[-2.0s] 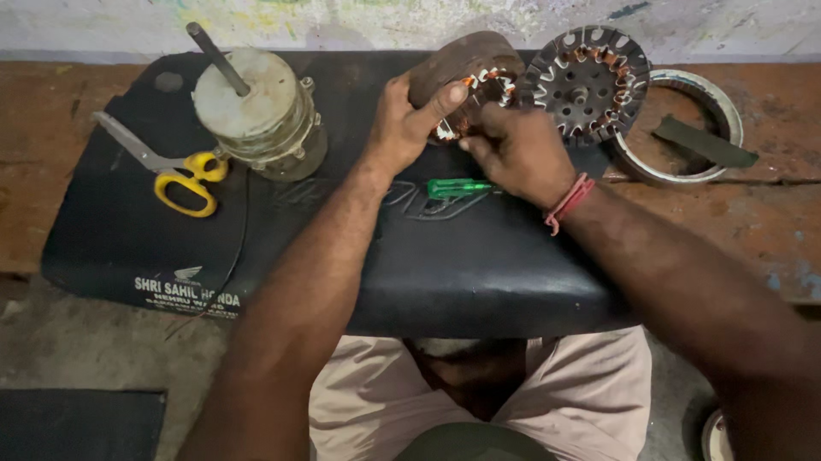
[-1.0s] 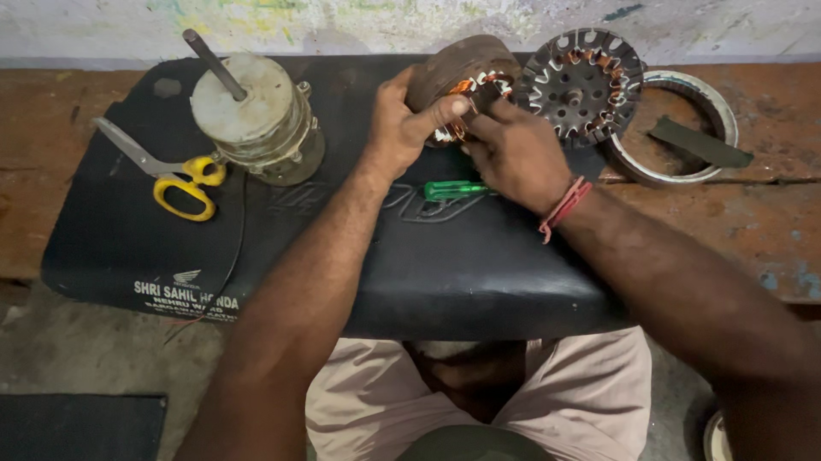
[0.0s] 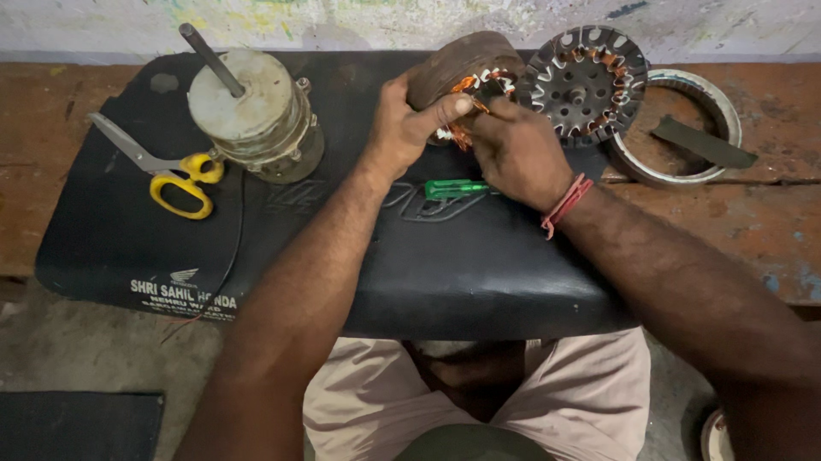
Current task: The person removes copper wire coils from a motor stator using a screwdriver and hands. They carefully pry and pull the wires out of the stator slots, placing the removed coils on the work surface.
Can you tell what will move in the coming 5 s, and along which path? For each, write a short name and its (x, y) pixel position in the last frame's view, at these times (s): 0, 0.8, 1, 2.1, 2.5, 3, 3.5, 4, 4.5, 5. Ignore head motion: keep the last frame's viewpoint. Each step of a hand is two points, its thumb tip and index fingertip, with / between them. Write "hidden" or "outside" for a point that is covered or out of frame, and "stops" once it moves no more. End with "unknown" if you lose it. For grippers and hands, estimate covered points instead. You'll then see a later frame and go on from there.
copper wire coil bundle: (470, 120) (474, 112) (484, 117) (500, 137) (513, 118) (500, 133) (500, 133) hidden hidden hidden
left hand: (466, 105)/(457, 81) (461, 104)/(449, 75) (461, 104)/(450, 74) (433, 87)/(444, 67) (430, 91)/(452, 71) (434, 92)/(447, 78) (433, 88)/(452, 80) (431, 89)/(455, 86) stops
right hand: (478, 141)/(464, 124) (473, 154)/(468, 107) (474, 149)/(480, 134) (478, 159)/(509, 159) (527, 110)/(545, 122) (566, 98)/(597, 88) (520, 133)/(536, 99) (488, 152)/(503, 148) (499, 152)/(491, 144) (462, 157)/(465, 142)

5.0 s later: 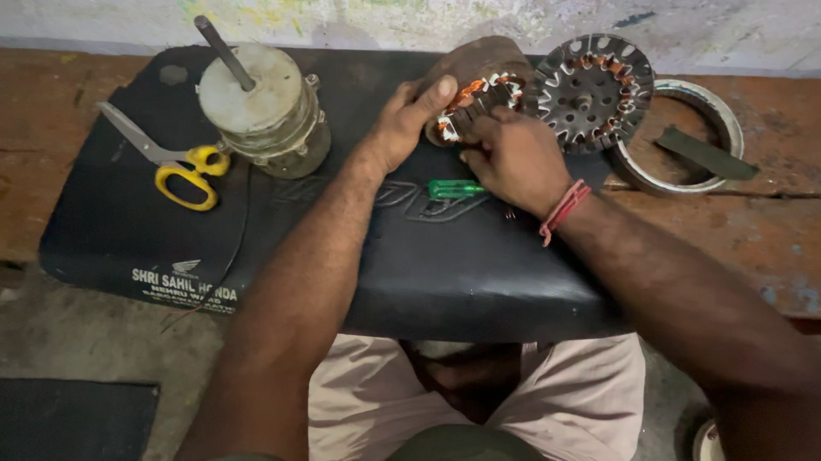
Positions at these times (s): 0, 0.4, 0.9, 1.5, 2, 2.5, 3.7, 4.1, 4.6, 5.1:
left hand: (442, 87)/(466, 90) (441, 90)/(467, 94) (441, 87)/(465, 92) (445, 87)/(467, 91) (444, 89)/(464, 92) (441, 87)/(465, 90) (447, 98)/(455, 75) (453, 100)/(455, 70) (449, 98)/(458, 79) (448, 98)/(456, 72)
right hand: (469, 159)/(473, 144) (472, 143)/(476, 138) (468, 146)/(477, 142) (470, 132)/(474, 126) (460, 122)/(462, 119) (461, 121)/(467, 115) (472, 142)/(469, 118) (475, 148)/(484, 119) (481, 129)/(484, 112) (502, 129)/(495, 119)

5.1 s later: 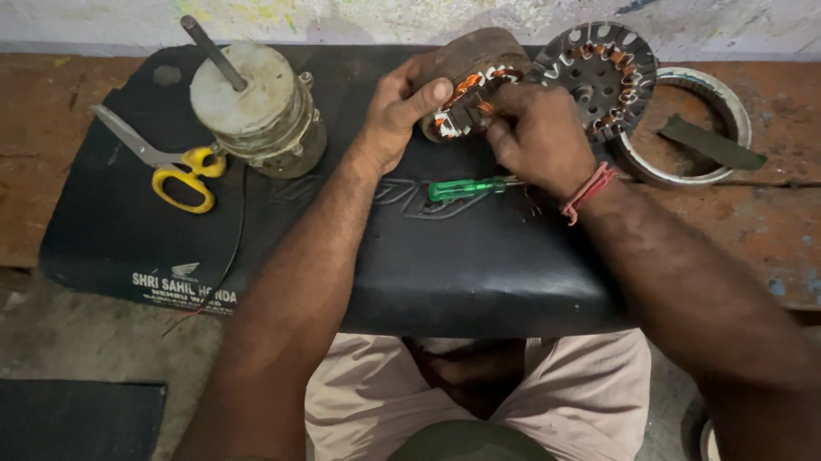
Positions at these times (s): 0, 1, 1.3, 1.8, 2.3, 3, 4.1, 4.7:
copper wire coil bundle: (486, 113) (482, 124) hidden hidden hidden hidden (515, 99) (515, 91)
right hand: (497, 122)/(490, 112) (482, 139)/(487, 106) (488, 133)/(475, 112) (477, 126)/(477, 114) (481, 132)/(476, 119) (473, 126)/(479, 114) (519, 104)/(522, 100) (504, 98)/(515, 114)

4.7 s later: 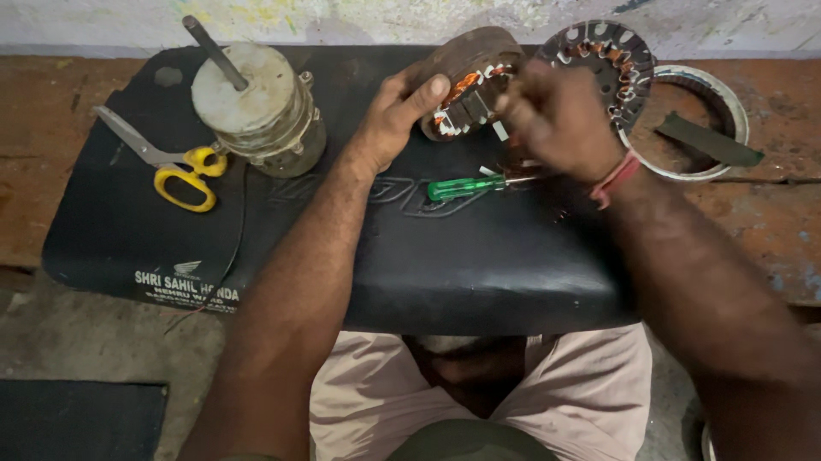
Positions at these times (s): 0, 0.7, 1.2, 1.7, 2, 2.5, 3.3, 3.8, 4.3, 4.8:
ring-shaped motor stator with copper windings: (471, 83) (468, 84) (464, 85) (466, 85) (464, 84) (462, 84) (446, 91) (456, 87) stops
copper wire coil bundle: (512, 90) (508, 128) (498, 99) (489, 121) (497, 118) (501, 119) hidden hidden hidden hidden
left hand: (437, 86)/(450, 63) (457, 105)/(453, 69) (445, 102)/(456, 76) (446, 103)/(456, 67) (453, 110)/(453, 68) (443, 109)/(454, 76) (448, 67)/(435, 30) (449, 91)/(447, 61) (443, 93)/(445, 65) (431, 85)/(432, 56)
right hand: (501, 97)/(512, 113) (510, 143)/(516, 142) (504, 105)/(509, 106) (490, 138)/(511, 135) (509, 125)/(519, 123) (513, 127)/(519, 128) (489, 160)/(502, 141) (507, 162)/(495, 134) (528, 104)/(514, 99) (500, 149)/(509, 141)

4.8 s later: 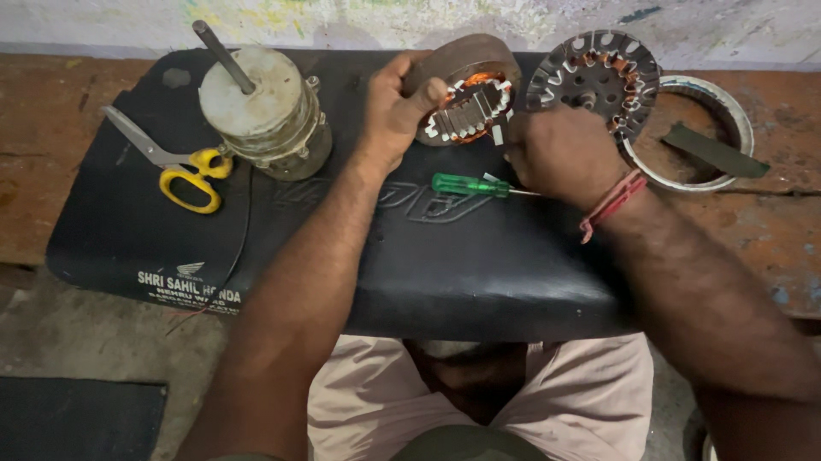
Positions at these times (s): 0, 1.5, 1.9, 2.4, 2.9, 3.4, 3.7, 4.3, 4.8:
ring-shaped motor stator with copper windings: (463, 90) (459, 82) (456, 78) (447, 68) stops
green-handled screwdriver: (490, 188) (509, 133) (530, 127) (506, 151) (507, 151) (494, 189) (545, 114) (523, 129) (512, 163)
left hand: (439, 90)/(440, 62) (428, 82)/(438, 96) (419, 72)/(438, 85) (400, 52)/(418, 64) (402, 51)/(431, 77) (399, 54)/(429, 84) (401, 57)/(427, 83) (403, 56)/(430, 78) (410, 61)/(434, 83)
right hand: (505, 154)/(514, 146) (501, 169)/(504, 151) (490, 139)/(502, 125) (480, 156)/(495, 143) (488, 146)/(492, 141) (474, 173)/(471, 168) (520, 90)/(518, 102) (495, 142)/(495, 132) (490, 128)/(493, 131)

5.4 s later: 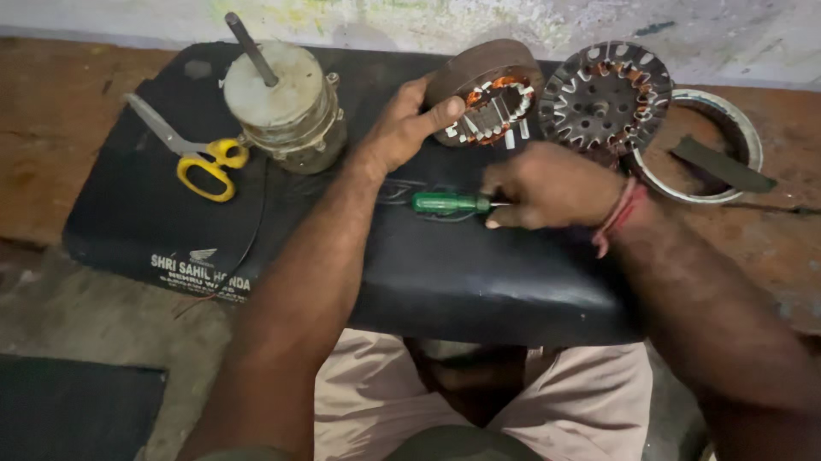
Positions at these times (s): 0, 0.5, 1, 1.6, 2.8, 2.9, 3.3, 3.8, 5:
green-handled screwdriver: (476, 204) (479, 219) (479, 219) (479, 219) (612, 144) (614, 130) (581, 193) (556, 205) (566, 178)
left hand: (462, 107)/(469, 78) (466, 107)/(469, 80) (464, 105)/(466, 81) (472, 102)/(471, 79) (473, 117)/(486, 89) (472, 115)/(484, 105) (477, 109)/(484, 111) (478, 104)/(485, 112) (466, 70)/(456, 76)
right hand: (491, 223)/(491, 201) (478, 135)/(481, 125) (475, 136)/(481, 127) (531, 160)/(538, 157) (582, 186)/(559, 176) (571, 161)/(569, 151) (546, 158)/(536, 150) (525, 187)/(524, 173) (518, 152)/(523, 150)

